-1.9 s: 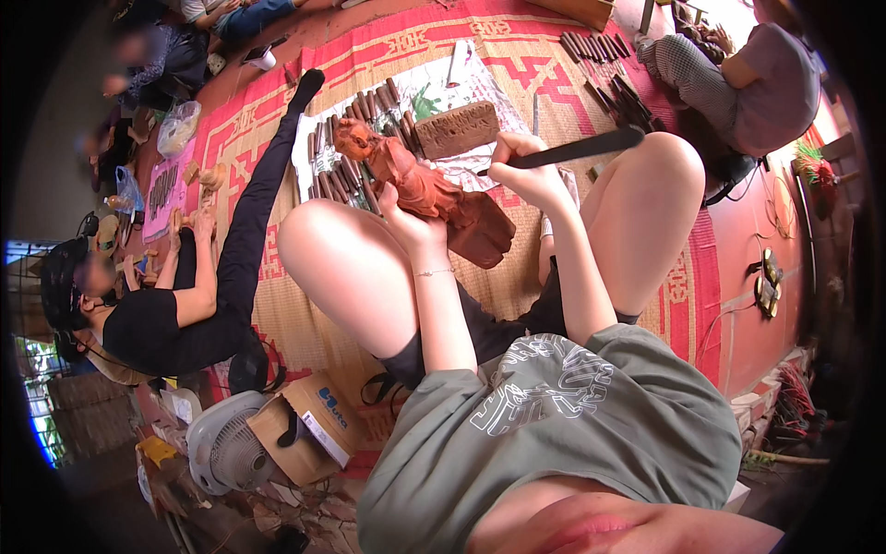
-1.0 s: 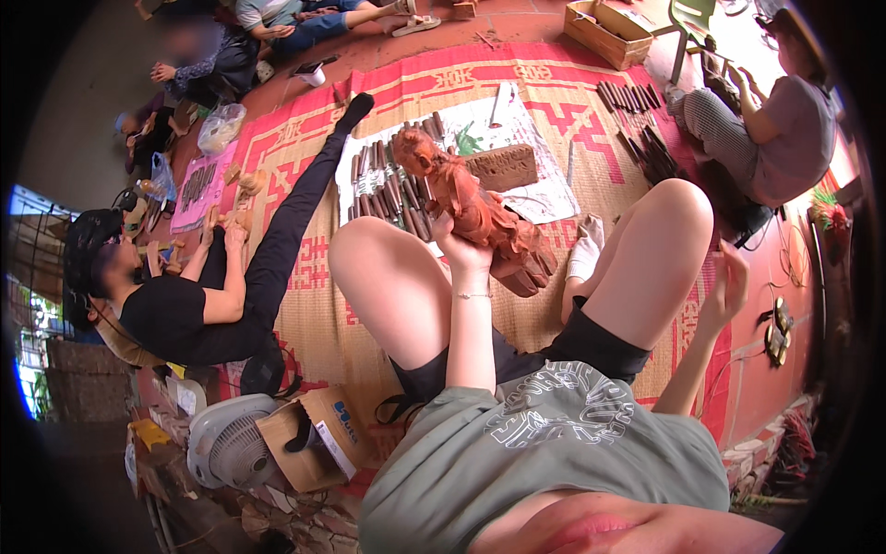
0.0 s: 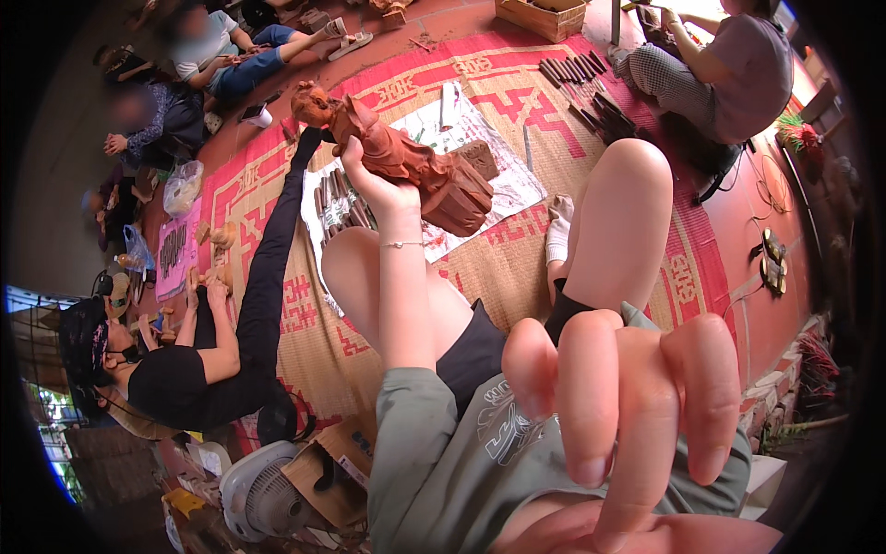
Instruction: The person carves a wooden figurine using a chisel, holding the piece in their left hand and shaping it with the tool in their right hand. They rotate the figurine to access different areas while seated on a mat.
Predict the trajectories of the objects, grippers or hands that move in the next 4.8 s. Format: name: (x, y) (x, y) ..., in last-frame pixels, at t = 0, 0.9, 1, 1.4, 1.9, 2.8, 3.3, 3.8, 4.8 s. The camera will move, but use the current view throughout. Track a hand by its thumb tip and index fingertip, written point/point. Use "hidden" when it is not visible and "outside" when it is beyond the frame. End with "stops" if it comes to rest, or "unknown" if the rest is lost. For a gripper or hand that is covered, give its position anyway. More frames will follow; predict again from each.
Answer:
reddish wooden figurine: (401, 159) (397, 159) (393, 152) (405, 165) (399, 168) (395, 161) (391, 167) (418, 164) (381, 178)
long flat metal chisel: (681, 282) (681, 282) (681, 282) (681, 282) (681, 282) hidden hidden hidden (503, 74)
left hand: (350, 138)/(360, 115) (347, 142)/(367, 120) (347, 142)/(365, 118) (350, 141)/(361, 118) (339, 148)/(353, 126) (352, 147)/(361, 122) (343, 154)/(358, 126) (365, 147)/(389, 123) (313, 171)/(330, 141)
right hand: (709, 509)/(708, 474) (734, 439)/(697, 423) (723, 459)/(663, 432) unknown

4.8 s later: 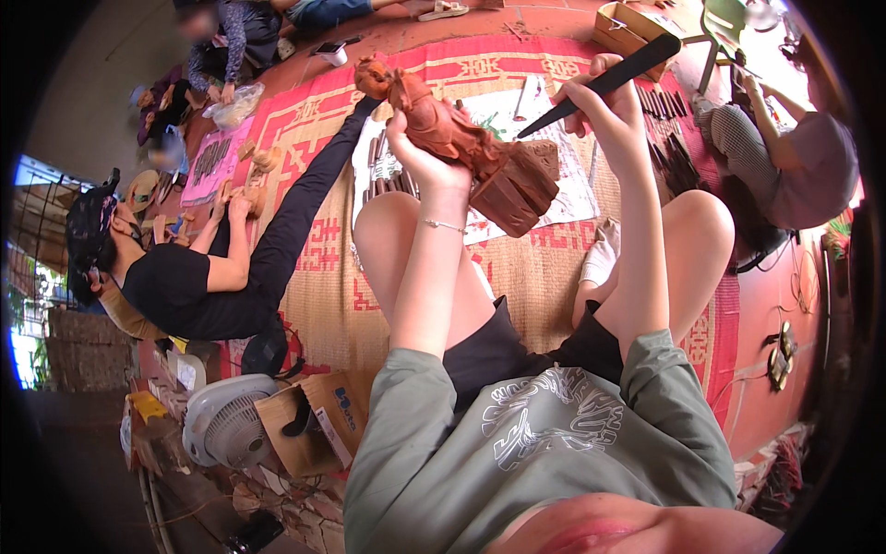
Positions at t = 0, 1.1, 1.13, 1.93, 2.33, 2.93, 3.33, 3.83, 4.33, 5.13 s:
reddish wooden figurine: (460, 143) (460, 140) (459, 140) (454, 137) (466, 141) (471, 144) (480, 144) stops
long flat metal chisel: (602, 84) (596, 133) (596, 133) (581, 216) (623, 192) (589, 175) (609, 191) (616, 190) (616, 181) (619, 179)
left hand: (393, 113)/(417, 90) (398, 110)/(423, 88) (398, 110)/(424, 88) (399, 106)/(430, 89) (411, 107)/(436, 86) (415, 106)/(449, 87) (425, 101)/(457, 88) (429, 99)/(461, 88) (426, 97)/(459, 81) (424, 99)/(452, 82)
right hand: (574, 83)/(587, 68) (534, 113)/(520, 113) (535, 113)/(524, 115) (511, 204)/(528, 192) (542, 155)/(552, 160) (501, 148)/(521, 147) (530, 165)/(543, 166) (535, 165)/(551, 166) (530, 157)/(544, 159) (530, 151)/(544, 157)

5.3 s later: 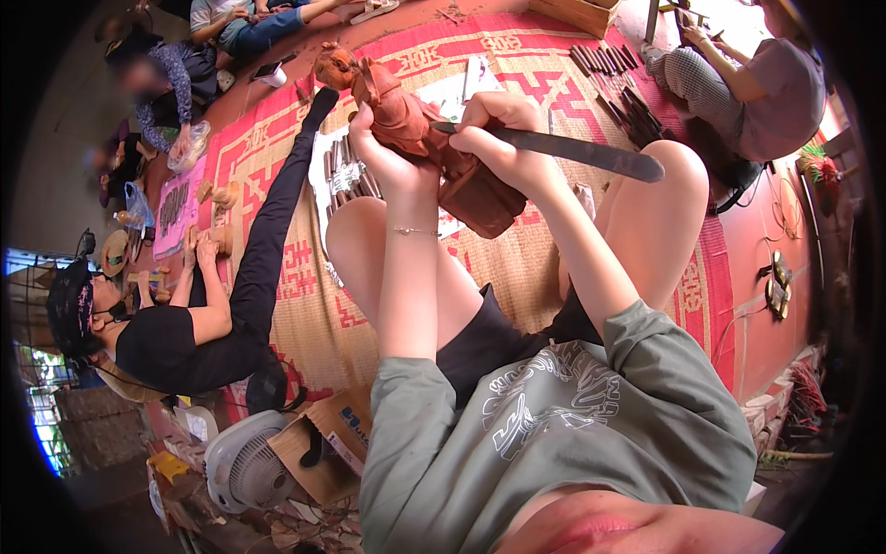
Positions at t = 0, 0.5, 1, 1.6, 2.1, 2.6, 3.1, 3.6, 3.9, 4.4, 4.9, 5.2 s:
long flat metal chisel: (550, 145) (565, 154) (551, 139) (569, 139) (562, 131) (549, 134) (570, 143) (573, 145) (578, 139) (572, 133) (583, 139) (581, 139)
left hand: (357, 108)/(388, 82) (362, 106)/(389, 81) (347, 110)/(378, 81) (358, 100)/(385, 78) (361, 102)/(387, 75) (355, 106)/(387, 77) (360, 104)/(383, 79) (376, 98)/(395, 75) (374, 99)/(390, 74) (377, 102)/(388, 74) (386, 101)/(395, 71) (386, 102)/(396, 74)
right hand: (465, 138)/(482, 141) (472, 145)/(490, 146) (461, 133)/(476, 136) (479, 134)/(494, 138) (473, 129)/(483, 131) (458, 130)/(477, 133) (480, 140)/(504, 143) (486, 136)/(498, 141) (488, 135)/(500, 140) (486, 132)/(498, 138) (492, 138)/(504, 144) (495, 138)/(509, 144)

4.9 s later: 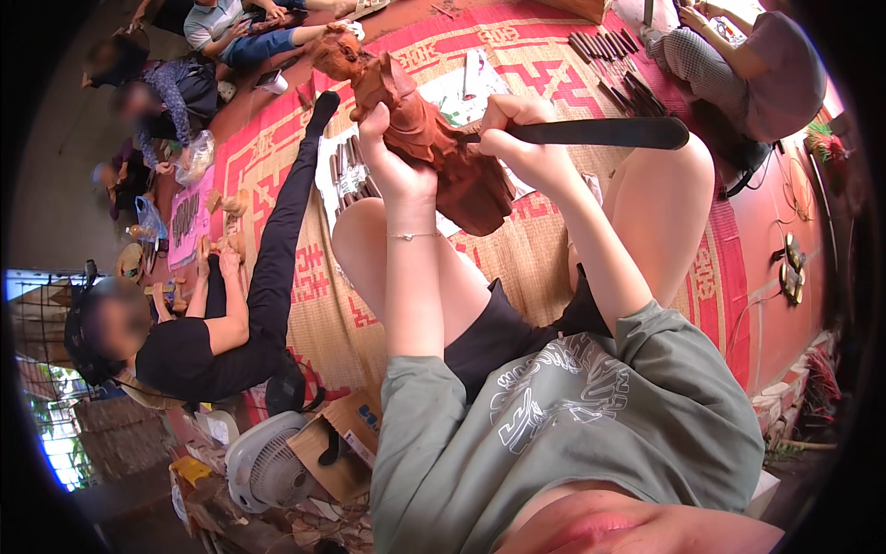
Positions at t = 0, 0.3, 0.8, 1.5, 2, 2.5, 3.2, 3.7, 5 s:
reddish wooden figurine: (422, 134) (423, 134) (434, 134) (430, 129) (440, 123) (425, 123) (417, 129) (429, 131) (450, 171)
long flat metal chisel: (576, 132) (574, 131) (573, 125) (574, 134) (576, 134) (577, 137) (593, 161) (590, 176) (616, 187)
left hand: (373, 109)/(382, 77) (373, 110)/(384, 80) (386, 107)/(393, 78) (395, 105)/(401, 84) (424, 103)/(416, 78) (385, 108)/(386, 84) (382, 111)/(381, 89) (364, 122)/(387, 99) (441, 179)/(470, 159)
right hand: (483, 137)/(496, 142) (486, 137)/(501, 141) (491, 130)/(506, 136) (498, 135)/(515, 140) (507, 134)/(523, 141) (506, 136)/(522, 136) (530, 135)/(539, 136) (529, 121)/(531, 118) (545, 171)/(554, 167)

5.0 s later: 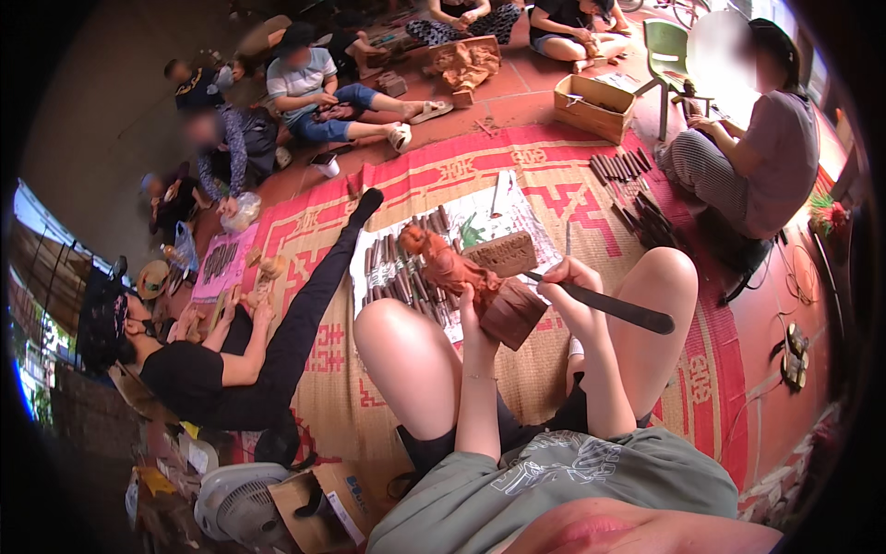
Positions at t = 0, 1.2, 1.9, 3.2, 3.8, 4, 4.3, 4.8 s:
reddish wooden figurine: (468, 281) (488, 294) (493, 293) stops
long flat metal chisel: (599, 301) (579, 327) (585, 318) (586, 311) (581, 314) (591, 311) stops
left hand: (460, 287)/(486, 274) (468, 292)/(501, 279) (478, 294)/(507, 286) (484, 294)/(513, 288) (484, 294)/(513, 288) (484, 294)/(513, 288) (481, 295)/(506, 286) (480, 295)/(504, 284)
right hand: (541, 287)/(550, 284) (524, 305)/(535, 302) (527, 307)/(540, 309) (530, 302)/(543, 308) (528, 304)/(540, 309) (533, 308)/(544, 312) (536, 309)/(554, 309) (540, 307)/(552, 312)

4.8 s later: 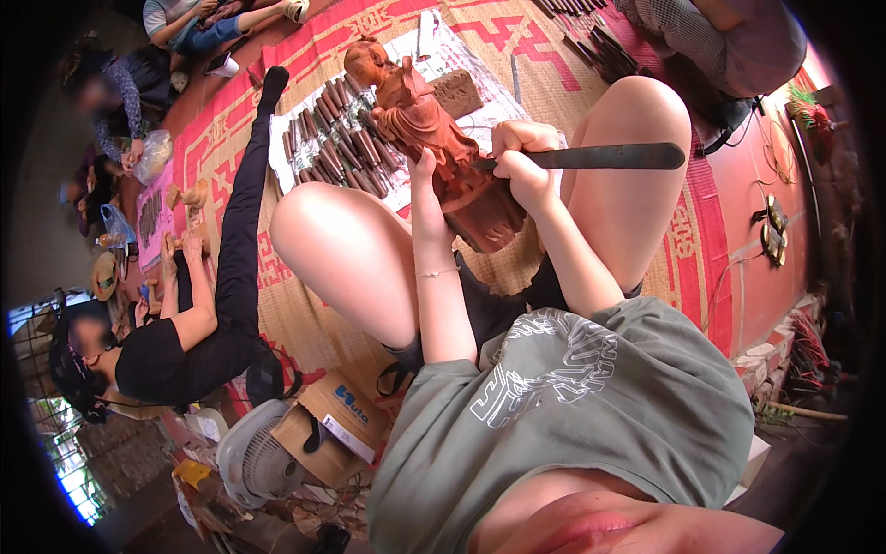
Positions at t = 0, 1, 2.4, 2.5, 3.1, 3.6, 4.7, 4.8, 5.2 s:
reddish wooden figurine: (433, 143) (431, 141) (430, 141) (431, 141) (427, 140) (420, 142) (417, 144) stops
long flat metal chisel: (580, 158) (573, 163) (562, 166) (560, 166) (565, 160) (562, 168) (565, 154) (575, 155) (580, 165)
left hand: (414, 150)/(444, 131) (416, 153)/(443, 133) (416, 159)/(445, 133) (416, 159)/(444, 133) (413, 161)/(435, 132) (435, 164)/(416, 131) (440, 172)/(417, 134) stops
right hand: (499, 155)/(516, 161) (500, 154)/(521, 159) (483, 146)/(502, 148) (482, 145)/(502, 148) (487, 147)/(515, 150) (486, 148)/(502, 152) (490, 146)/(514, 151) (491, 145)/(514, 152) (493, 150)/(522, 156)

